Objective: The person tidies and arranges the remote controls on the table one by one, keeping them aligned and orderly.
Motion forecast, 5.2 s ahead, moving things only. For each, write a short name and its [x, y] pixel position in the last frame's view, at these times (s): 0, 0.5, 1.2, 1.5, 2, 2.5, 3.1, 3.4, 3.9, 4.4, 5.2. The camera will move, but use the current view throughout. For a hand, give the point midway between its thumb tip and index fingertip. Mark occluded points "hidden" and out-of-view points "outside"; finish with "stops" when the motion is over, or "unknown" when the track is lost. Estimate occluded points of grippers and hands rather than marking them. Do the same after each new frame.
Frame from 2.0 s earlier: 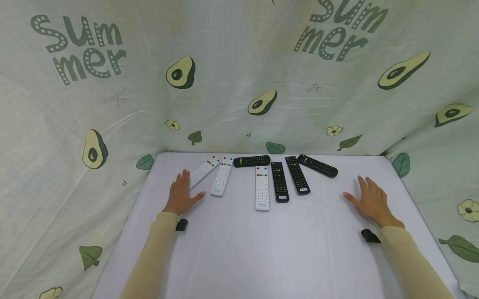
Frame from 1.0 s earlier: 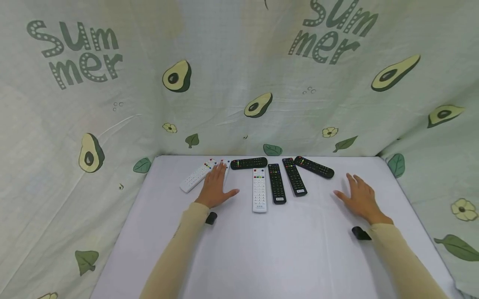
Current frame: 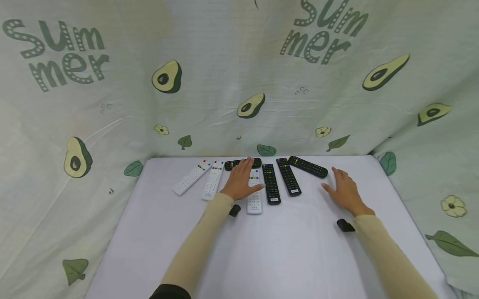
black rounded remote control: [308, 167] [308, 167] [308, 167] [308, 167] [308, 167] [310, 167] [309, 167] [309, 166] [311, 168] [316, 173] [316, 174]
left hand: [260, 172] [273, 169] [288, 166] [292, 164] [296, 164] [300, 165] [301, 166] [302, 167] [303, 168] [306, 168] [300, 166]

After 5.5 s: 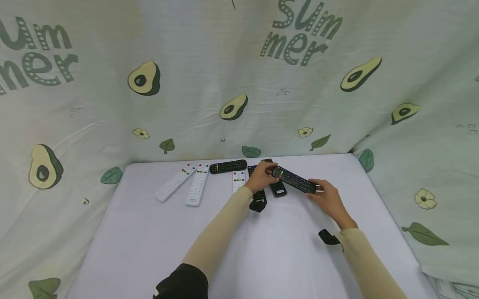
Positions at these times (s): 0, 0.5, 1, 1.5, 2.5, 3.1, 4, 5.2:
black rounded remote control: [294, 180] [279, 191] [257, 206] [235, 223] [210, 241] [201, 244] [198, 245] [198, 245]
left hand: [280, 173] [264, 184] [242, 197] [222, 212] [200, 226] [197, 227] [200, 227] [221, 201]
right hand: [312, 189] [297, 201] [275, 219] [252, 240] [221, 259] [208, 261] [203, 264] [245, 226]

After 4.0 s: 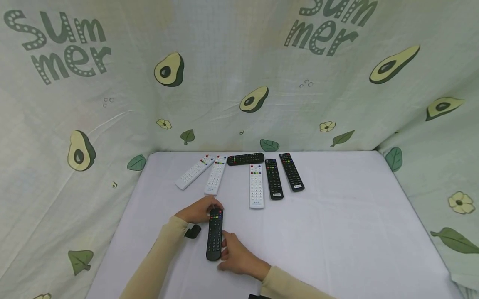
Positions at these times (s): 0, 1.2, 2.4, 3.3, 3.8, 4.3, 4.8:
black remote with white label: [291, 172] [291, 172] [291, 172] [293, 170] [296, 172] [303, 178] [305, 177]
left hand: [217, 218] [239, 193] [278, 170] [286, 165] [289, 163] stops
right hand: [220, 252] [262, 219] [308, 189] [298, 183] [306, 187] [316, 193] [320, 194]

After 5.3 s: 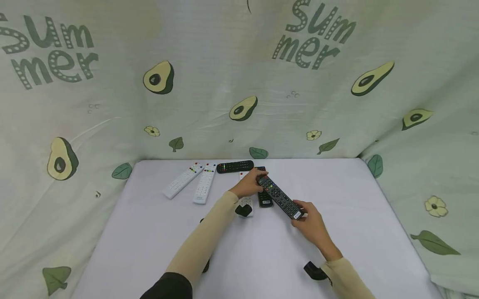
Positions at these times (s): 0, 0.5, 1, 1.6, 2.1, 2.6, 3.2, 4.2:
black remote with white label: [281, 197] [264, 212] [247, 230] [231, 246] [225, 249] stops
left hand: [267, 183] [252, 197] [239, 209] [227, 223] [225, 228] [224, 227] [229, 213] [248, 180]
right hand: [297, 215] [277, 234] [261, 250] [240, 265] [232, 269] [230, 269] [246, 253] [275, 206]

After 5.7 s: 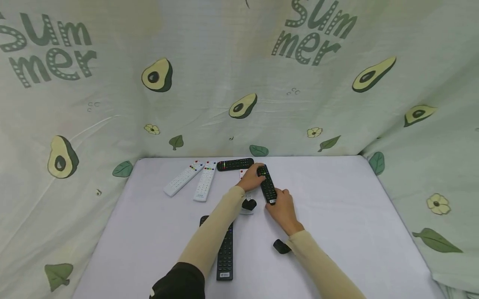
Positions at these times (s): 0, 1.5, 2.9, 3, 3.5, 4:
black remote with white label: [266, 184] [276, 191] [257, 229] [256, 233] [252, 244] [249, 247]
left hand: [265, 171] [265, 177] [249, 210] [249, 212] [246, 222] [246, 223]
right hand: [274, 199] [292, 210] [268, 250] [267, 253] [261, 261] [257, 264]

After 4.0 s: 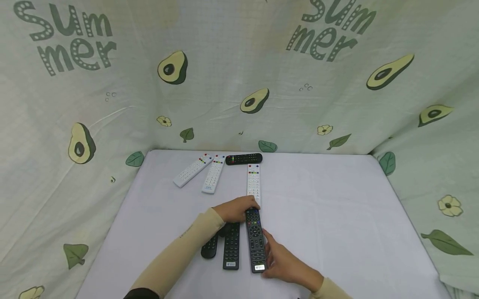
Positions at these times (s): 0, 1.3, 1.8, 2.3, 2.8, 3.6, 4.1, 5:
white remote control: [254, 184] [254, 184] [254, 184] [253, 185] [255, 185] [262, 189] [268, 194] [272, 206]
left hand: [253, 217] [246, 190] [246, 176] [248, 173] [249, 172] [253, 173] [255, 178] [261, 187]
right hand: [263, 256] [267, 221] [262, 202] [253, 198] [256, 199] [271, 204] [281, 210] [283, 226]

